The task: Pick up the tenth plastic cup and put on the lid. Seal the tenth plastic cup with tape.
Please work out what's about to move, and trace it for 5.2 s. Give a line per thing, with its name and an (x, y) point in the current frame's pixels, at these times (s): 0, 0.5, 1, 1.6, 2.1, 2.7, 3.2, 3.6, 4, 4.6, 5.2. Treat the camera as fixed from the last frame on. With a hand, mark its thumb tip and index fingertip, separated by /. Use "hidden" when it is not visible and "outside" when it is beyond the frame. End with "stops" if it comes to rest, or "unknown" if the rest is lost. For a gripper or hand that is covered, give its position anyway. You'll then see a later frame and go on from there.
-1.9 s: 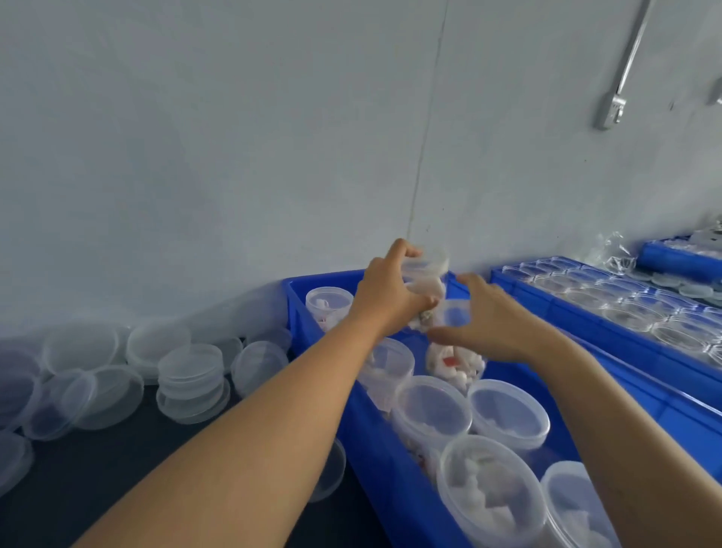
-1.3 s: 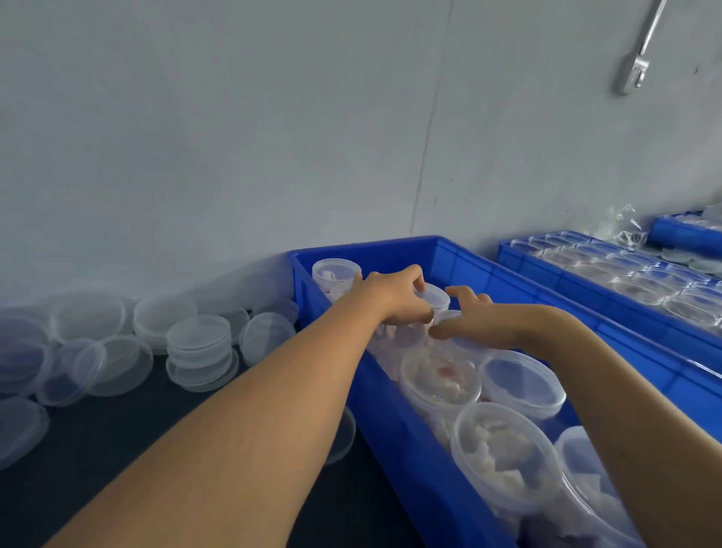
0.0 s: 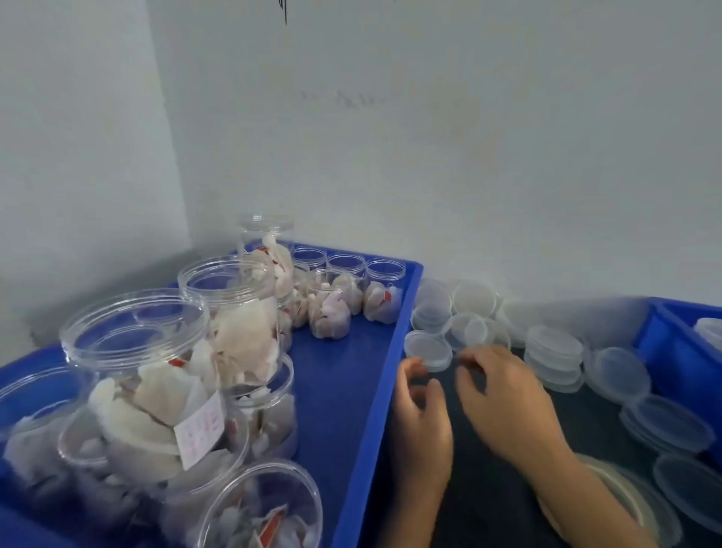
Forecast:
clear plastic cup of tea bags: (384, 293) (380, 294) (405, 239) (518, 400) (522, 397) (523, 400) (524, 418) (540, 433) (538, 431) (555, 440) (492, 398)
translucent round plastic lid: (555, 342) (555, 342) (555, 342) (555, 342) (551, 340) (577, 325) (544, 378) (556, 395) (553, 389) (567, 402) (491, 361)
right hand: (458, 370)/(452, 358) (373, 284)/(378, 274) (411, 239)/(420, 235) (517, 423)/(527, 418) (546, 343)/(569, 331) (542, 311)/(571, 309) (522, 378)/(535, 358) (571, 394)/(553, 382) (562, 392)/(545, 381) (576, 409)/(568, 407) (570, 460)/(576, 437)

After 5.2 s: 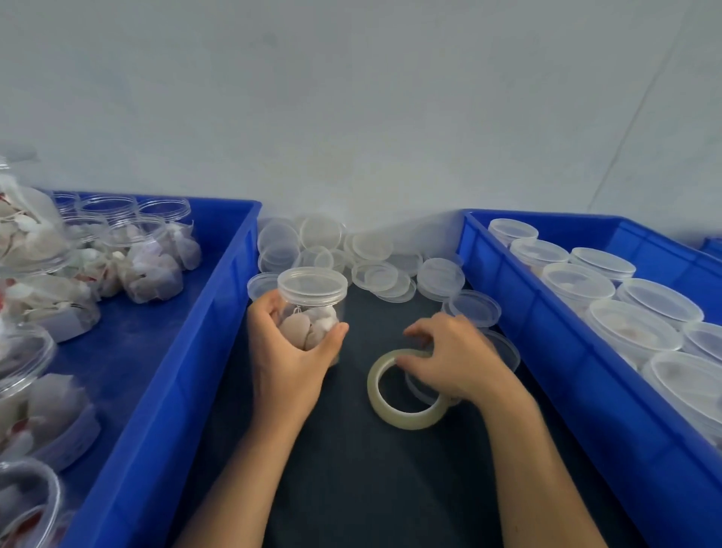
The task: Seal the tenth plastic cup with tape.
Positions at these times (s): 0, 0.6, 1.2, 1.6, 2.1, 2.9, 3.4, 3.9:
roll of clear tape: (407, 389) (382, 339) (371, 339) (393, 321) (384, 328) (394, 321) (395, 312) (394, 313)
left hand: (345, 327)/(285, 295) (364, 342)/(357, 308) (342, 321)/(343, 321) (369, 331)/(375, 340) (367, 333)/(384, 333) (370, 341)/(366, 331) (353, 335)/(361, 334) (354, 338)/(368, 335)
right hand: (394, 356)/(402, 336) (369, 332)/(372, 309) (375, 329)/(360, 298) (410, 288)/(395, 280) (399, 297)/(380, 289) (424, 290)/(409, 287) (429, 281)/(416, 267) (423, 281)/(414, 268)

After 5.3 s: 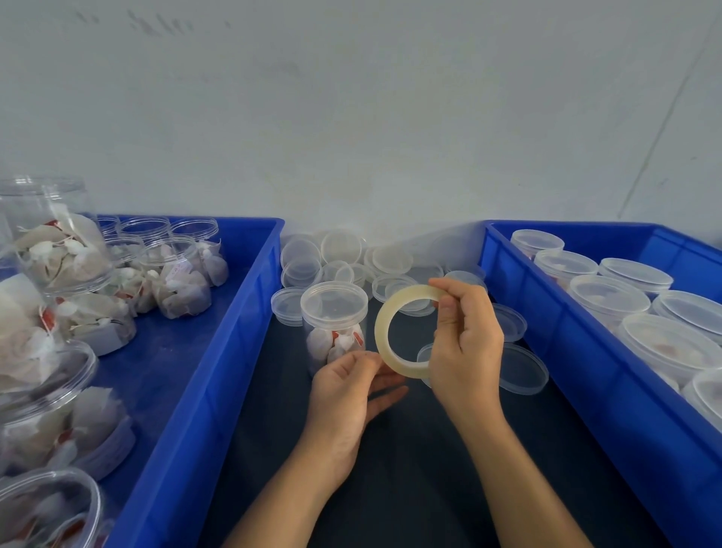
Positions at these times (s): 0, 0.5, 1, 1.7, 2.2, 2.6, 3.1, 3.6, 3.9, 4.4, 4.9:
clear plastic cup of tea bags: (335, 332) (335, 332) (335, 332) (335, 332) (335, 332) (335, 332) (335, 332) (334, 336) (336, 336) (345, 348) (345, 349)
translucent round plastic lid: (334, 303) (334, 303) (334, 303) (334, 303) (334, 303) (334, 303) (334, 303) (332, 302) (338, 302) (351, 310) (351, 312)
roll of clear tape: (416, 331) (430, 324) (428, 331) (405, 351) (390, 374) (395, 387) (396, 357) (402, 351) (398, 349) (405, 343) (406, 341)
left hand: (378, 358)/(395, 359) (373, 361)/(387, 370) (406, 370)/(403, 343) (387, 352)/(392, 349) (364, 348)/(372, 338) (364, 347)/(367, 337) (368, 344)/(367, 334) (341, 338)/(324, 317) (371, 345)/(320, 289) (373, 359)/(324, 279) (377, 343)/(337, 283)
right hand: (446, 298)/(434, 284) (469, 296)/(453, 286) (460, 304)/(444, 297) (403, 326)/(402, 325) (375, 350)/(355, 346) (378, 350)/(360, 350) (385, 352)/(372, 359) (380, 340)/(377, 348) (375, 342)/(380, 351) (381, 335)/(385, 344) (384, 332)/(384, 342)

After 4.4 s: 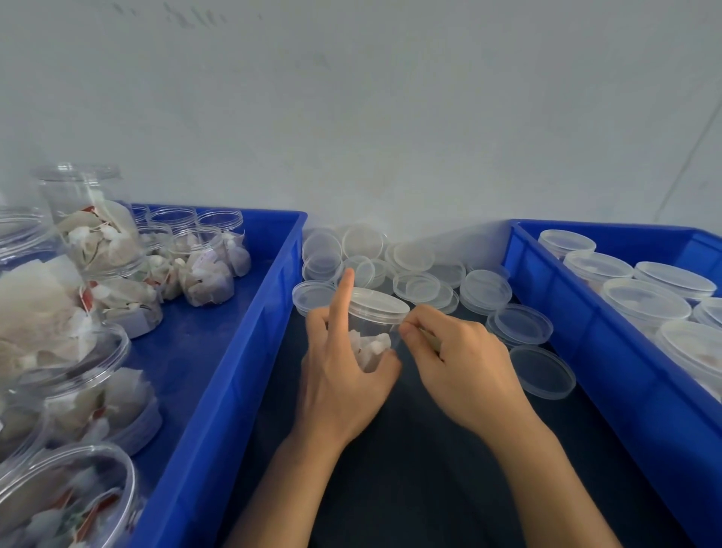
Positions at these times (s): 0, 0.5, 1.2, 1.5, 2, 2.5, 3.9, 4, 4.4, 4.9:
clear plastic cup of tea bags: (370, 341) (371, 342) (365, 352) (363, 356) (370, 365) (375, 375) (380, 343) (381, 343) (383, 352) (388, 347)
translucent round plastic lid: (376, 304) (376, 306) (370, 308) (367, 308) (373, 313) (385, 319) (387, 307) (390, 308) stops
left hand: (397, 354)/(350, 272) (403, 338)/(364, 276) (381, 319)/(355, 290) (373, 317)/(354, 291) (371, 318)/(361, 297) (370, 321)/(369, 288) (411, 360)/(354, 275) (412, 359)/(353, 275) (411, 361)/(363, 279) (428, 365)/(367, 290)
right hand: (405, 330)/(409, 339) (408, 328)/(409, 338) (399, 323)/(408, 337) (402, 321)/(409, 330) (410, 320)/(412, 331) (408, 326)/(406, 340) (423, 324)/(410, 309) (422, 323)/(411, 307) (422, 316)/(404, 297) (416, 318)/(400, 305)

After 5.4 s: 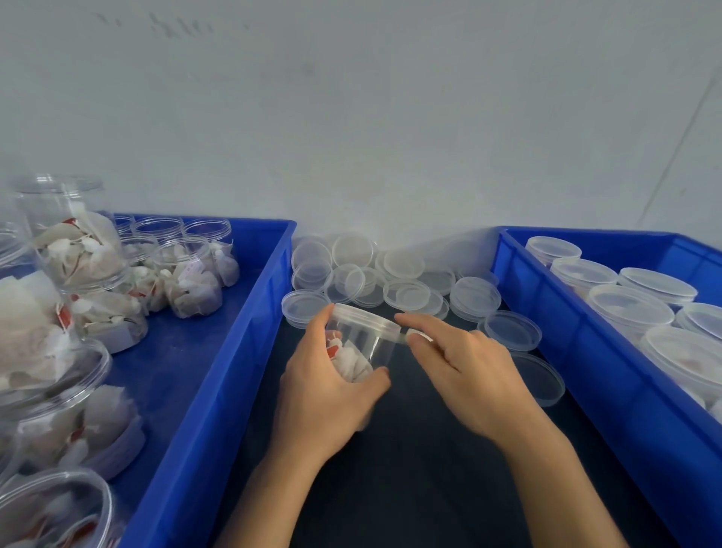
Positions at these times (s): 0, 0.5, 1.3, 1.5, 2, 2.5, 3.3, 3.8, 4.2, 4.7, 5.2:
clear plastic cup of tea bags: (357, 360) (357, 362) (355, 376) (351, 380) (354, 388) (362, 395) (359, 384) (362, 392) (368, 395) (371, 388) (364, 392)
translucent round plastic lid: (368, 320) (368, 318) (363, 325) (358, 328) (359, 332) (368, 332) (358, 327) (368, 336) (373, 334) (365, 331) (362, 334)
roll of clear tape: (421, 338) (428, 341) (423, 351) (417, 356) (427, 356) (433, 353) (424, 355) (428, 366) (432, 365) (424, 347) (423, 356)
left hand: (390, 375)/(337, 301) (384, 373)/(348, 303) (384, 348)/(355, 317) (377, 344)/(354, 324) (361, 341)/(363, 337) (355, 338)/(383, 348) (359, 326)/(349, 329) (362, 328)/(360, 337) (351, 328)/(371, 338) (379, 337)/(350, 321) (365, 332)/(344, 324)
right hand: (417, 335)/(396, 315) (415, 331)/(394, 311) (395, 336)/(383, 319) (391, 339)/(376, 319) (407, 342)/(391, 326) (402, 340)/(380, 323) (406, 342)/(386, 318) (411, 345)/(396, 332) (404, 341)/(384, 330) (394, 339)/(383, 315) (415, 345)/(396, 322)

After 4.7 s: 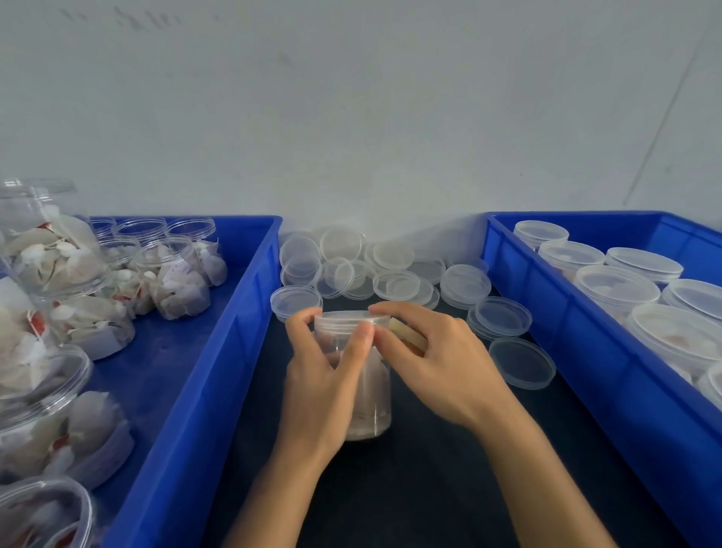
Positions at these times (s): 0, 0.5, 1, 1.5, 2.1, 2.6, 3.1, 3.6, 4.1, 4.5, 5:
clear plastic cup of tea bags: (359, 380) (353, 384) (347, 391) (339, 374) (330, 391) (339, 398) (337, 370) (337, 368) stops
translucent round plastic lid: (351, 323) (348, 326) (346, 330) (331, 321) (327, 332) (338, 336) (329, 317) (333, 316) (335, 315) (336, 315) (342, 319)
roll of clear tape: (411, 336) (411, 345) (416, 347) (390, 338) (408, 349) (407, 350) (380, 335) (392, 337) (396, 341) (396, 340) (406, 348)
left hand: (364, 328)/(335, 314) (350, 324)/(331, 317) (334, 330)/(335, 324) (356, 336)/(324, 308) (329, 333)/(328, 323) (339, 329)/(344, 341) (349, 326)/(306, 291) (339, 331)/(317, 301) (340, 321)/(318, 295) (362, 330)/(312, 285) (363, 337)/(317, 287)
right hand: (379, 329)/(369, 306) (403, 334)/(383, 313) (386, 337)/(367, 324) (363, 341)/(353, 303) (379, 340)/(368, 316) (380, 340)/(361, 329) (357, 344)/(348, 306) (373, 340)/(379, 320) (370, 336)/(378, 341) (374, 337)/(383, 344) (371, 343)/(377, 344)

